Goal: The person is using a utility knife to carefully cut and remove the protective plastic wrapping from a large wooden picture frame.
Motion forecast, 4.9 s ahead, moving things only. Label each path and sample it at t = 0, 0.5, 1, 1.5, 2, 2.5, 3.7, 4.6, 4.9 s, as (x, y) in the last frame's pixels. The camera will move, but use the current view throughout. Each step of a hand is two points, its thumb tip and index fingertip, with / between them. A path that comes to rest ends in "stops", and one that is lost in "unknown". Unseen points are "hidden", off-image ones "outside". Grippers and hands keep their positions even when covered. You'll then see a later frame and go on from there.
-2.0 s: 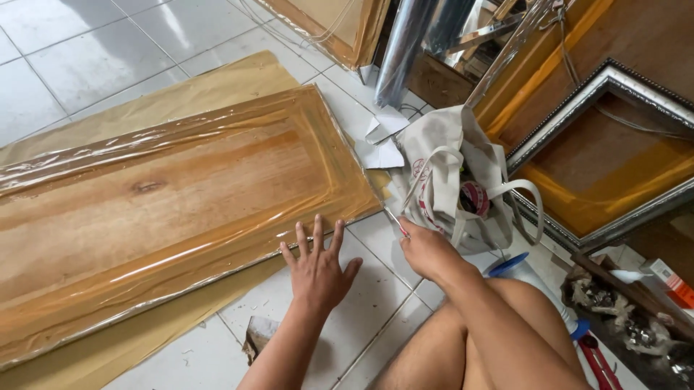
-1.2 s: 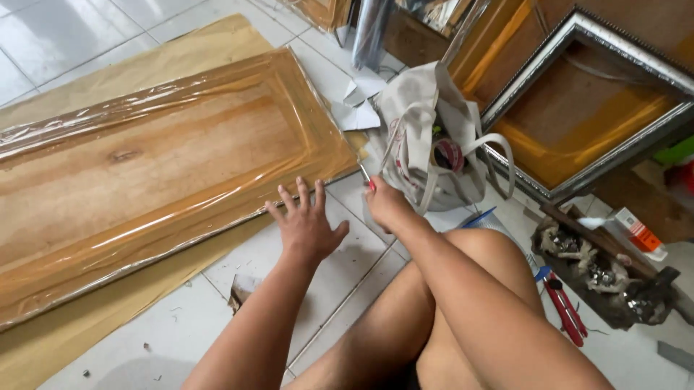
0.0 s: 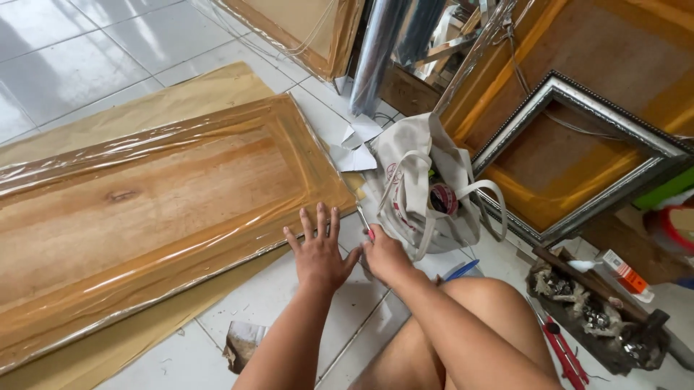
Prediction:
red-handled utility knife: (370, 233) (368, 225) (354, 237) (348, 238) (350, 241) (349, 235) (351, 240) (347, 236) (348, 242)
left hand: (358, 249)/(334, 210) (351, 250)/(334, 211) (340, 257)/(319, 223) (339, 260)/(322, 222) (340, 260)/(320, 224) (333, 255)/(321, 219) stops
right hand: (366, 245)/(367, 234) (379, 212)/(366, 230) (353, 244)/(351, 236) (347, 252)/(349, 246) (348, 247)/(351, 252) (347, 241)/(353, 245) (354, 244)/(355, 249) (347, 230)/(332, 243) (348, 244)/(351, 256)

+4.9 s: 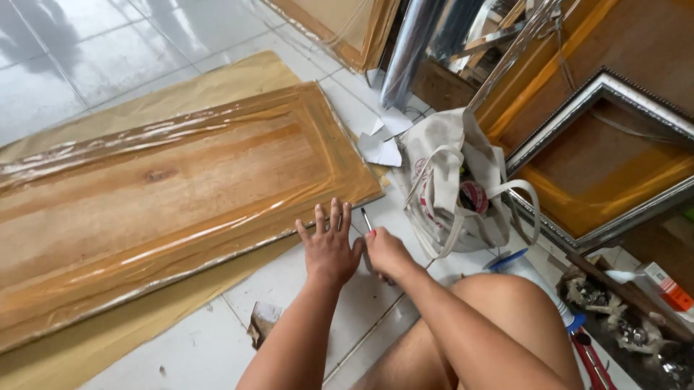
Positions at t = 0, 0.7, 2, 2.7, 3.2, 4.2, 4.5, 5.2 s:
red-handled utility knife: (371, 232) (367, 228) (378, 223) (363, 226) (364, 229) (358, 230) (358, 232) (332, 239)
left hand: (359, 241)/(346, 206) (354, 239)/(345, 205) (343, 246)/(338, 209) (342, 249)/(332, 211) (337, 255)/(333, 216) (339, 261)/(334, 216) (337, 255)/(332, 213) (305, 261)/(290, 222)
right hand: (370, 234)/(372, 247) (359, 230)/(361, 241) (388, 202)/(376, 224) (365, 231)/(364, 233) (366, 233)/(367, 230) (363, 230)/(363, 241) (357, 214)/(354, 239) (336, 247)/(337, 235)

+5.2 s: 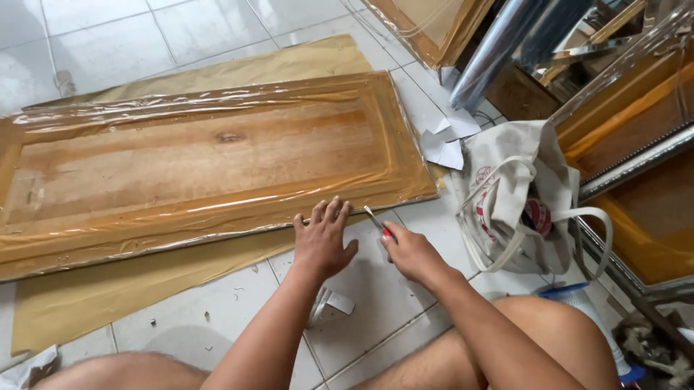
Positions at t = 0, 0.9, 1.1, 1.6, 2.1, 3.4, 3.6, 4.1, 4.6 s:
red-handled utility knife: (385, 230) (374, 232) (374, 230) (374, 229) (377, 222) (370, 227) (360, 231) (355, 232) (354, 225)
left hand: (353, 246)/(345, 205) (350, 239)/(342, 204) (347, 240)/(343, 204) (344, 241)/(345, 204) (344, 241)/(344, 203) (290, 235)/(284, 206) (306, 251)/(296, 209) (319, 244)/(325, 210) (313, 252)/(325, 213)
right hand: (388, 238)/(389, 227) (376, 241)/(376, 233) (380, 237)/(378, 232) (378, 235)/(377, 229) (384, 222)/(381, 219) (370, 237)/(369, 224) (363, 240)/(363, 228) (363, 240)/(361, 232) (361, 231)/(355, 223)

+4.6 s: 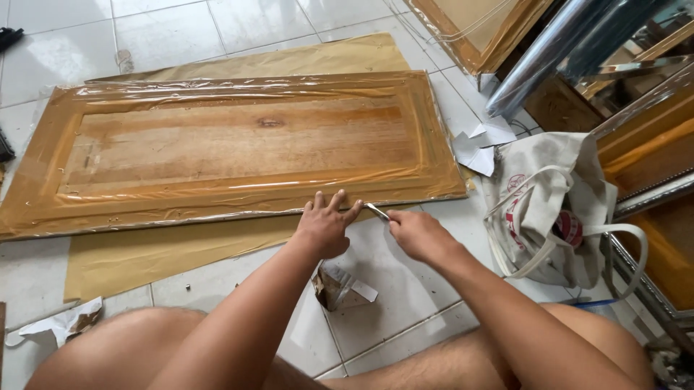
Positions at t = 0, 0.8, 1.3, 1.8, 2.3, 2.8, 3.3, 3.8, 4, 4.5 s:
right hand: (394, 223)/(387, 216) (396, 226)/(390, 221) (400, 223)/(392, 219) (388, 228)/(386, 220) (391, 225)/(386, 220) (396, 228)/(390, 226) (396, 224)/(391, 219) (399, 224)/(393, 221) (392, 225)/(391, 221) (378, 215)/(379, 214)

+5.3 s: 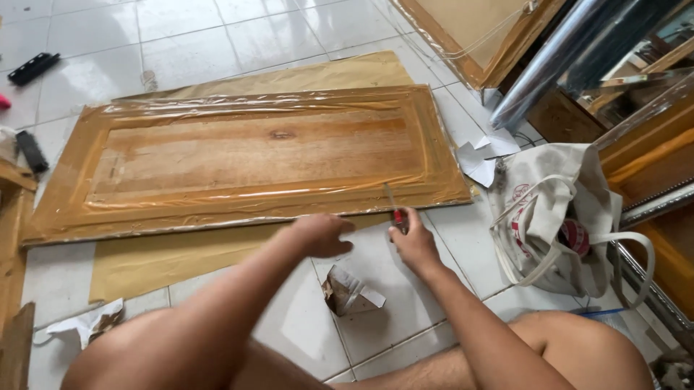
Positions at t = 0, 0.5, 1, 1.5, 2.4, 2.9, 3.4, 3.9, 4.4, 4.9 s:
red-handled utility knife: (398, 216) (348, 232) (348, 230) (351, 224) (347, 226) (348, 231) (349, 231) (342, 226) (382, 205) (413, 164)
left hand: (351, 248)/(352, 232) (309, 245)/(315, 210) (298, 246)/(311, 211) (303, 245)/(313, 211) (331, 230)/(310, 187) (330, 234)/(311, 191) (332, 235)/(313, 191) (335, 234)/(315, 189) (320, 220)/(305, 183) (298, 200)/(273, 178)
right hand: (393, 228)/(400, 211) (354, 243)/(351, 228) (353, 234)/(352, 227) (353, 230)/(353, 224) (353, 232)/(353, 227) (355, 239)/(355, 232) (349, 240)/(351, 231) (343, 223)/(339, 234) (368, 208)/(373, 211) (409, 162)/(406, 159)

